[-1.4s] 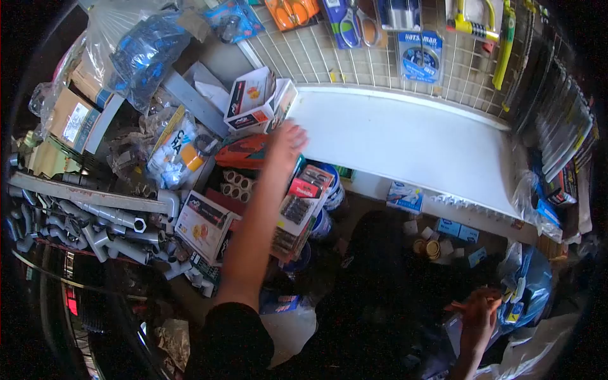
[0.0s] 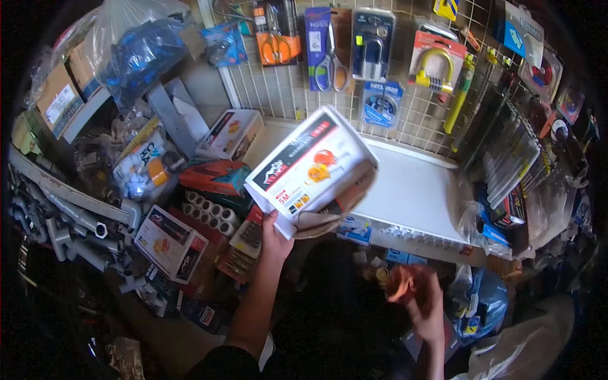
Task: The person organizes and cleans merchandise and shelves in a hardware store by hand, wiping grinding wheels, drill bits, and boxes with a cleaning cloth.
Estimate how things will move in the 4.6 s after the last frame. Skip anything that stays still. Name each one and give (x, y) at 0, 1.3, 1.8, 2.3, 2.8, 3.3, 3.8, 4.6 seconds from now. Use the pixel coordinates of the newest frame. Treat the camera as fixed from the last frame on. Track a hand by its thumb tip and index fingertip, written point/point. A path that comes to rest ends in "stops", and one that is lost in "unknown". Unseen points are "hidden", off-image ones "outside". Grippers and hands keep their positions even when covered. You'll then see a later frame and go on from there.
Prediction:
white 5M measuring tape box: (312, 173) (325, 227) (335, 232) (345, 241) (343, 249) (337, 239) (318, 236) (289, 324)
orange cleaning cloth: (404, 283) (364, 236) (319, 274) (339, 201) (363, 264) (334, 258) (400, 208) (377, 297)
left hand: (273, 212)/(278, 192) (294, 243)/(276, 219) (296, 248)/(289, 225) (307, 251)/(306, 236) (311, 251)/(301, 231) (303, 247)/(297, 231) (262, 247)/(279, 237) (303, 252)/(302, 241)
right hand: (404, 298)/(413, 267) (366, 240)/(368, 235) (319, 279)/(309, 271) (337, 217)/(330, 208) (374, 274)/(364, 273) (331, 269)/(332, 253) (401, 213)/(397, 196) (345, 266)/(324, 260)

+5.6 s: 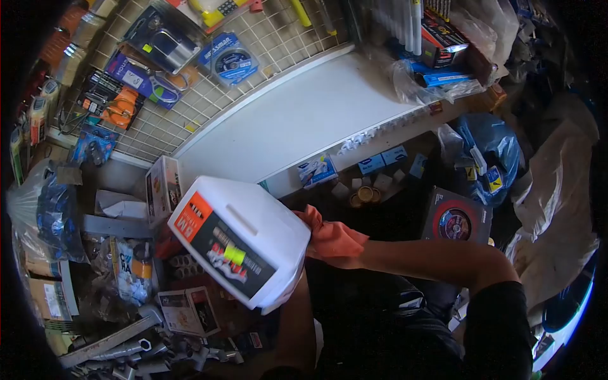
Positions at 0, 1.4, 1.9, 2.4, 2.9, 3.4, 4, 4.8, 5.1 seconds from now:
white 5M measuring tape box: (241, 242) (410, 259) (422, 150) (351, 179) (348, 188) (393, 155) stops
orange cleaning cloth: (333, 237) (460, 181) (541, 221) (542, 213) (525, 208) (521, 225) (517, 226) (492, 200) (482, 197)
left hand: (257, 222)/(255, 214) (395, 196)/(394, 191) (367, 158)/(366, 162) (304, 204)/(305, 199) (307, 207)/(307, 204) (357, 155)/(352, 157) (338, 167)/(340, 162) (175, 206)/(164, 209) (175, 207)/(161, 208)
right hand: (310, 251)/(299, 238) (420, 258)/(412, 244) (534, 238)/(538, 228) (553, 233)/(551, 229) (534, 208)/(534, 197) (529, 224)/(528, 219) (520, 220)/(520, 207) (495, 197)/(496, 184) (485, 191)/(487, 179)

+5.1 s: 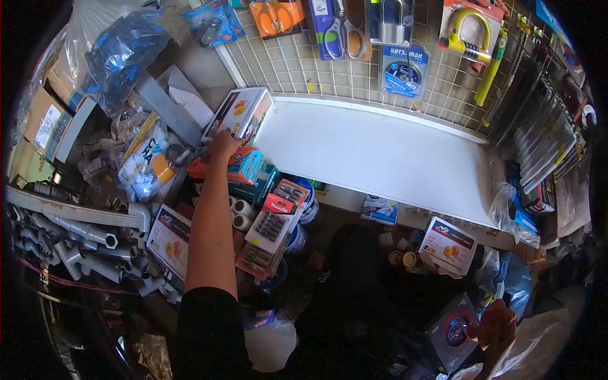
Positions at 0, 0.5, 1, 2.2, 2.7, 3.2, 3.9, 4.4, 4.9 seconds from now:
plastic-wrapped 7.5M measuring tape box: (240, 114) (239, 116) (238, 116) (252, 119) (276, 124) (286, 128) (344, 149) stops
orange cleaning cloth: (494, 324) (490, 322) (476, 282) (482, 306) (479, 305) (476, 310) (472, 316) (407, 279) (366, 162)
left hand: (242, 141)/(227, 131) (242, 142)/(228, 131) (243, 141)/(230, 132) (243, 122)/(229, 119) (265, 130)/(250, 126) (270, 135)/(249, 117) (318, 147)/(314, 111) (391, 305)/(403, 251) (373, 182)/(374, 165)
right hand: (501, 321)/(504, 314) (496, 316)/(498, 308) (481, 283)/(483, 273) (483, 310)/(488, 306) (472, 320)/(479, 312) (474, 321)/(483, 311) (472, 316)/(477, 306) (419, 288)/(419, 272) (389, 185)/(394, 164)

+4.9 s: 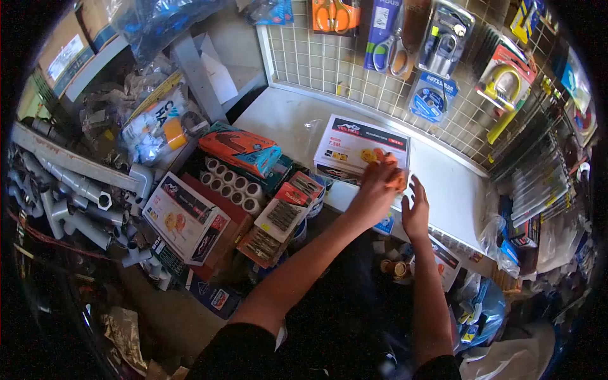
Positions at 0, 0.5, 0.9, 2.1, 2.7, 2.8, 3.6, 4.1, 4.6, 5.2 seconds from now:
plastic-wrapped 7.5M measuring tape box: (363, 152) (363, 152) (363, 152) (363, 152) (382, 184) (392, 194) (468, 295) (460, 290) (453, 289) (452, 295)
orange cleaning cloth: (390, 171) (330, 133) (395, 150) (313, 236) (316, 260) (327, 261) (526, 228) (488, 314) (529, 267) (548, 284)
left hand: (393, 190)/(397, 175) (355, 140)/(348, 123) (393, 160)/(398, 155) (308, 224)/(309, 220) (315, 250)/(322, 247) (321, 237)/(331, 235) (518, 241)/(526, 232) (459, 346)/(482, 309) (498, 309)/(518, 269) (556, 281)/(544, 275)
right hand: (403, 196)/(411, 178) (394, 189)/(406, 169) (404, 187)/(405, 171) (379, 196)/(373, 203) (406, 198)/(389, 197) (415, 212)/(401, 207) (475, 304)/(462, 285) (477, 306)/(464, 282) (475, 308)/(464, 283) (476, 316)/(467, 295)

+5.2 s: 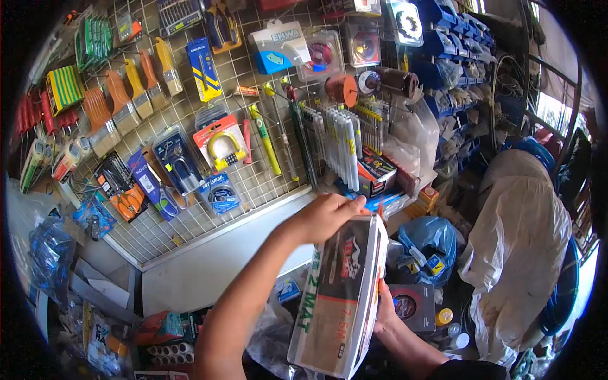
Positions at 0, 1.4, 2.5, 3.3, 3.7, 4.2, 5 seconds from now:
plastic-wrapped 7.5M measuring tape box: (340, 293) (344, 279) (326, 264) (331, 281) (331, 282) (329, 291) (322, 286)
orange cleaning cloth: (372, 210) (286, 231) (281, 311) (272, 253) (254, 256) (308, 238) (338, 283)
left hand: (367, 206)/(367, 208) (294, 233)/(299, 236) (280, 323)/(273, 292) (270, 234)/(270, 228) (250, 249)/(245, 238) (302, 257)/(309, 227) (347, 296)/(358, 274)
right hand: (379, 279)/(354, 279) (388, 291)/(382, 264) (372, 279)/(347, 276) (376, 293)/(357, 282) (375, 296)/(357, 283) (368, 308)/(357, 284) (366, 306)/(354, 276)

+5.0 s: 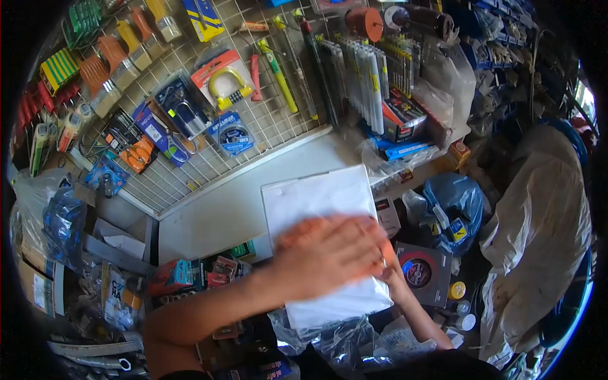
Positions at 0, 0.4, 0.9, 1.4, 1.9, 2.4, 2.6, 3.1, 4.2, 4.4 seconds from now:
plastic-wrapped 7.5M measuring tape box: (326, 242) (332, 242) (355, 229) (359, 237) (331, 248) (305, 253) (301, 256) (286, 255) (314, 259) (328, 230)
orange cleaning cloth: (342, 242) (274, 217) hidden hidden hidden (358, 271) (300, 276) (305, 270) (388, 224) (396, 230)
left hand: (351, 259)/(367, 235) (279, 227)/(284, 215) (335, 227)/(341, 220) (334, 223)/(343, 215) (292, 274)/(297, 250) (274, 276)/(288, 262) (276, 277)/(290, 262) (261, 278)/(278, 262) (280, 262)/(293, 244) (289, 248)/(305, 230)
right hand: (373, 273)/(366, 232) (373, 266)/(369, 235) (395, 251)/(388, 237) (389, 257)/(385, 238) (379, 271)/(378, 229) (361, 288)/(365, 260) (317, 295)/(297, 277) (318, 280)/(289, 273) (357, 259)/(346, 232) (372, 253)/(385, 190)

